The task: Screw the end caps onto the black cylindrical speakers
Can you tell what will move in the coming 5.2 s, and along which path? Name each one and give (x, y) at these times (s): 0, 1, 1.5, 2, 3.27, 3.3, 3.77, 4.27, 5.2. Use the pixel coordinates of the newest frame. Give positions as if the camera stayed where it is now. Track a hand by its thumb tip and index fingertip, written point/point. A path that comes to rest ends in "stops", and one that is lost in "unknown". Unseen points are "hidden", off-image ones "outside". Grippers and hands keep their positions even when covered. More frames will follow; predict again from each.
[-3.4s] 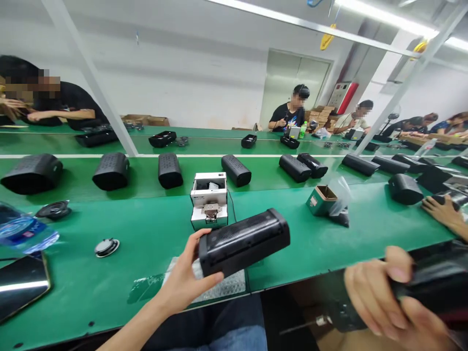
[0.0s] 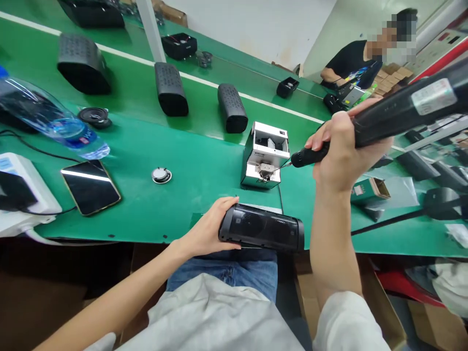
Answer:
black electric screwdriver: (380, 119) (295, 137) (252, 146) (258, 141) (341, 101) (337, 102) (344, 122) (332, 148) (309, 168)
black cylindrical speaker: (262, 229) (243, 218) (233, 219) (237, 218) (255, 222) (256, 222) (255, 221) (253, 220) (251, 217)

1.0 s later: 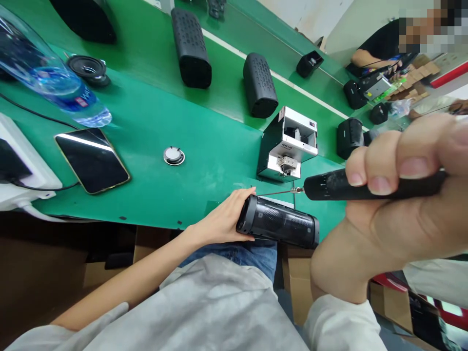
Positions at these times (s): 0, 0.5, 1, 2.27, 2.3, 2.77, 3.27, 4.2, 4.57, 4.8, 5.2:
black electric screwdriver: (397, 151) (343, 155) (360, 152) (455, 110) (444, 109) (448, 137) (451, 175) (389, 186) outside (450, 112) (427, 118)

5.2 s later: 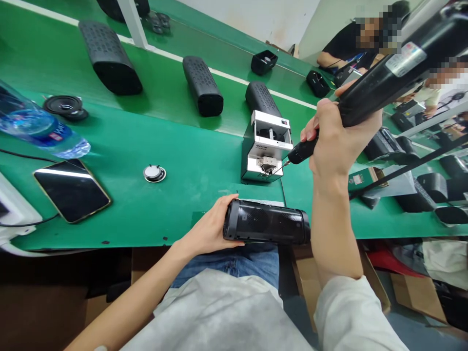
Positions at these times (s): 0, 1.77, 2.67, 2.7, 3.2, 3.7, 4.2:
black electric screwdriver: (362, 99) (418, 113) (427, 153) (427, 156) (375, 168) (384, 161) (394, 153)
right hand: (323, 102)/(342, 97) (396, 93)/(422, 88) (407, 140)/(440, 114) (411, 143)/(444, 117) (343, 164)/(366, 151) unknown

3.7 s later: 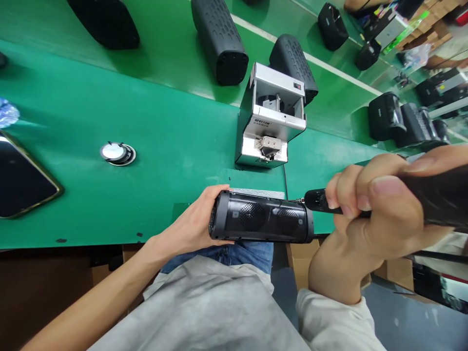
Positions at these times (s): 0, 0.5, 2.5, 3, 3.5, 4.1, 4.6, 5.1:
black cylindrical speaker: (262, 217) (261, 219) (257, 220) (258, 220) (262, 220) (261, 219) (261, 228) (254, 233)

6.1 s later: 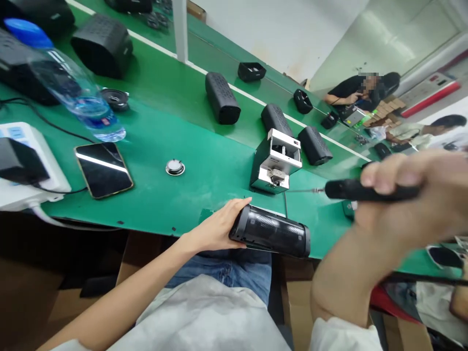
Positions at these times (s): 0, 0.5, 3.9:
black electric screwdriver: (409, 188) (380, 132) (393, 135)
right hand: (440, 160)/(423, 181) (343, 120)/(356, 128) (365, 129)/(377, 128)

